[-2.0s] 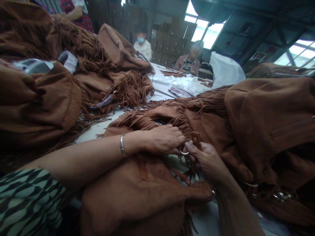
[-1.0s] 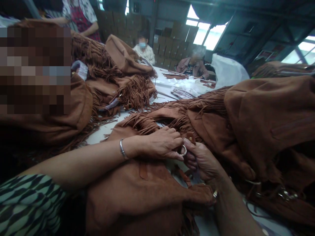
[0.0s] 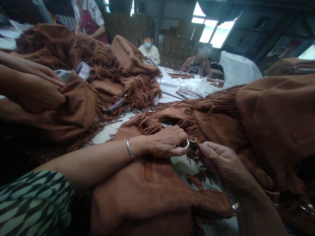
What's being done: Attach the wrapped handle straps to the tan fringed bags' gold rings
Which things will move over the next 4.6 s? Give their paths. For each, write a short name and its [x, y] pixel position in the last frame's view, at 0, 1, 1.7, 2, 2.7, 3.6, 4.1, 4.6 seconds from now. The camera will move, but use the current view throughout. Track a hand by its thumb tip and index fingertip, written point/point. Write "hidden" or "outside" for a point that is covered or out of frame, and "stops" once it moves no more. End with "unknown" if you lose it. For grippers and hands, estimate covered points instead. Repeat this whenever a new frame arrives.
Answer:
tan fringed suede bag with gold rings: [147, 177] [146, 178] [147, 179] [146, 180] [146, 180] [145, 177] [146, 179] [148, 183]
plastic-wrapped handle strap: [216, 174] [207, 175] [201, 175] [201, 176] [200, 176] [196, 170] [194, 169] [194, 172]
left hand: [188, 153]/[182, 145] [181, 151]/[182, 147] [180, 149]/[181, 147] [177, 152]/[181, 151] [179, 150]/[181, 149] [182, 149]/[179, 149] [188, 146]/[185, 144] [193, 142]/[186, 139]
right hand: [200, 146]/[197, 154] [186, 152]/[191, 160] [183, 150]/[190, 156] [184, 148]/[190, 156] [185, 145]/[191, 151] [182, 146]/[184, 156] [186, 139]/[188, 146] [191, 138]/[193, 142]

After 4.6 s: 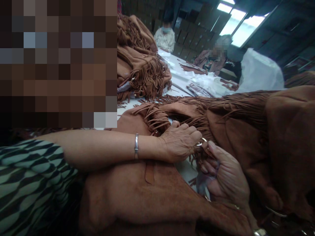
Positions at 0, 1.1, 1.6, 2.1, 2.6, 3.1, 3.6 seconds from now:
tan fringed suede bag with gold rings: [147, 180] [146, 178] [146, 179] [147, 180] [146, 179] [146, 179] [145, 174]
plastic-wrapped handle strap: [203, 180] [208, 188] [214, 191] [217, 194] [209, 188] [217, 188] [257, 214]
left hand: [205, 146]/[195, 140] [193, 152]/[195, 150] [201, 170]/[193, 156] [198, 159]/[197, 152] [192, 163]/[193, 157] [204, 163]/[196, 154] [201, 153]/[202, 147]
right hand: [206, 142]/[206, 147] [204, 148]/[204, 156] [203, 152]/[206, 163] [203, 153]/[203, 165] [202, 150]/[205, 160] [213, 142]/[207, 157] [221, 165]/[219, 169]

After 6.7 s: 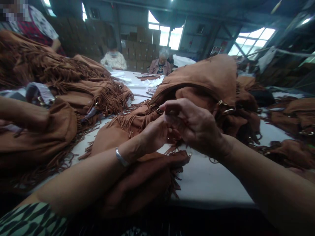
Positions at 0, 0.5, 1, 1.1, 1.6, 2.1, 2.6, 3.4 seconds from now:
tan fringed suede bag with gold rings: hidden [135, 162] [147, 163] [149, 162] [154, 167] [125, 160] [120, 155] [119, 161]
plastic-wrapped handle strap: [171, 119] [181, 109] [188, 115] [191, 117] [202, 130] [173, 117] [162, 113] [163, 118]
right hand: [169, 119]/[160, 117] [177, 126]/[169, 117] [187, 132]/[185, 134] [193, 132]/[190, 134] [229, 128]/[224, 131] [177, 115]/[176, 119] [167, 119]/[165, 127] [165, 129]/[167, 136]

